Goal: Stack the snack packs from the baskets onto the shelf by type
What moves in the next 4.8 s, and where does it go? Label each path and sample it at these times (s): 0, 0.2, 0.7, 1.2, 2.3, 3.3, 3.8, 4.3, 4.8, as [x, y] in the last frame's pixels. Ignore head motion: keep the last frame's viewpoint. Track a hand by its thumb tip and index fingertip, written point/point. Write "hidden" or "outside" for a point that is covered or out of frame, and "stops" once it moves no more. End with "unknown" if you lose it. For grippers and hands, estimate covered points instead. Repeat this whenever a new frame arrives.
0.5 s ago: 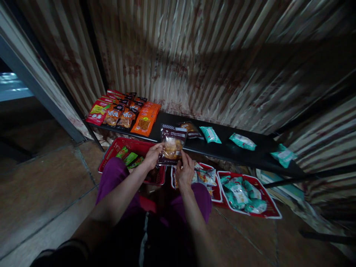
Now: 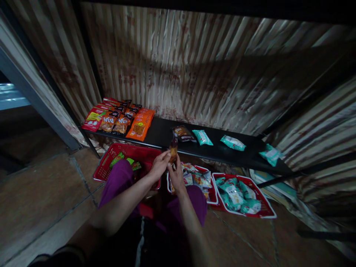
dark brown snack pack: [174, 148] [175, 152] [176, 149] [169, 143] [163, 120] stops
left hand: [170, 154]/[172, 150] [170, 155]/[174, 153] [163, 152]/[162, 149] [160, 146]/[159, 147] [157, 125]/[156, 121] [159, 123]/[155, 119] [159, 123]/[159, 120] [160, 123]/[160, 121] unknown
right hand: [168, 163]/[176, 153] [167, 163]/[176, 153] [178, 157]/[177, 154] [173, 152]/[174, 151] [167, 124]/[169, 124] [167, 123]/[169, 123] [165, 121]/[167, 121] [164, 124]/[166, 121] [176, 128]/[178, 124]

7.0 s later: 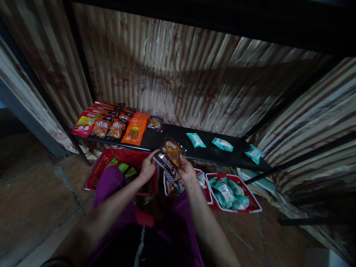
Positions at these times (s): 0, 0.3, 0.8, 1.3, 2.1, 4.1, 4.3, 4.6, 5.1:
dark brown snack pack: [170, 156] [171, 156] [164, 156] [162, 167] [161, 163] [163, 161] [163, 160] [166, 156] [165, 156]
left hand: [159, 156]/[159, 152] [155, 158]/[158, 158] [151, 153]/[151, 152] [150, 155]/[150, 154] [153, 153]/[152, 154] [152, 142]/[154, 150] [155, 143]/[155, 150] [158, 155]/[158, 157] [153, 158]/[155, 160]
right hand: [179, 155]/[180, 154] [177, 159]/[178, 160] [175, 167]/[176, 167] [177, 163]/[170, 162] [173, 171]/[172, 168] [170, 174]/[170, 172] [171, 174]/[172, 172] [172, 171]/[173, 170] [172, 170]/[173, 170]

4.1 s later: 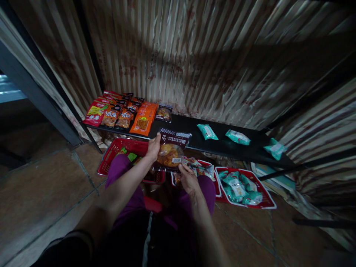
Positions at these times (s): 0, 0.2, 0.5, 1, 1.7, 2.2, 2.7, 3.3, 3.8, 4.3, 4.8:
dark brown snack pack: [172, 151] [172, 150] [175, 147] [174, 147] [177, 152] [176, 154] [179, 151] [173, 144] [173, 145] [173, 144] [177, 146]
left hand: [161, 132]/[163, 141] [164, 133]/[164, 140] [167, 145]/[166, 148] [161, 148]/[164, 150] [161, 151]/[163, 154] [162, 152]/[164, 155] [166, 159]/[166, 157] [162, 155]/[163, 152] [162, 154]/[161, 154] [163, 155]/[163, 151] [167, 158]/[168, 153]
right hand: [179, 165]/[179, 162] [180, 164]/[181, 163] [181, 161]/[182, 161] [181, 161]/[182, 161] [185, 157]/[187, 157] [187, 157]/[189, 157] [188, 155]/[191, 155] [181, 160]/[185, 157] [179, 163]/[184, 155] [180, 163]/[187, 152] [179, 165]/[182, 152]

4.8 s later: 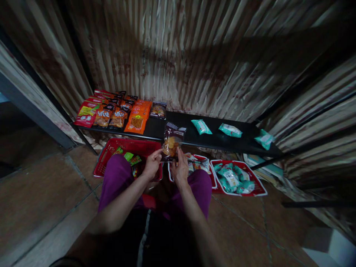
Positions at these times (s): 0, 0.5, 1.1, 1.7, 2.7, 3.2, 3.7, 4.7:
dark brown snack pack: [172, 142] [175, 143] [178, 150] [167, 158] [168, 161] [168, 161] [167, 161] [174, 156]
left hand: [163, 155]/[163, 150] [166, 160]/[169, 152] [172, 165]/[178, 160] [163, 142]/[162, 143] stops
right hand: [175, 161]/[177, 148] [169, 157]/[176, 147] [182, 157]/[178, 152] [177, 162]/[172, 161] [176, 167]/[171, 164] [175, 167]/[171, 164] [175, 167]/[171, 164] [181, 161]/[178, 159]

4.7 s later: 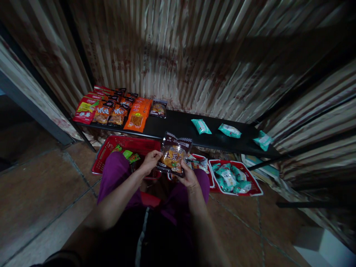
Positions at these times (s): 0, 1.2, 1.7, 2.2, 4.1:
dark brown snack pack: [174, 155] [176, 154] [173, 155] [167, 146] [160, 112]
left hand: [164, 154]/[162, 156] [162, 156]/[162, 156] [160, 159]/[160, 158] [156, 152]/[156, 151] [155, 118]/[154, 112]
right hand: [180, 160]/[178, 158] [176, 165]/[177, 160] [184, 153]/[185, 154] [176, 153]/[176, 151] [166, 117]/[167, 118]

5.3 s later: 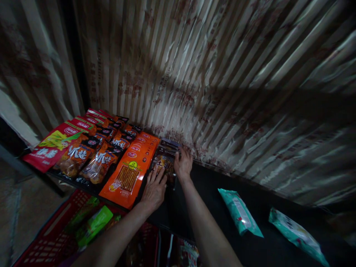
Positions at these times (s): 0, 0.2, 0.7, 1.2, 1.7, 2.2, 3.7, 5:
right hand: [178, 153]/[178, 148] [172, 147]/[170, 148] [169, 151]/[169, 150] [169, 149]/[169, 149] [170, 147]/[171, 150] [175, 152]/[176, 151] [164, 158]/[164, 152] [158, 160]/[163, 151]

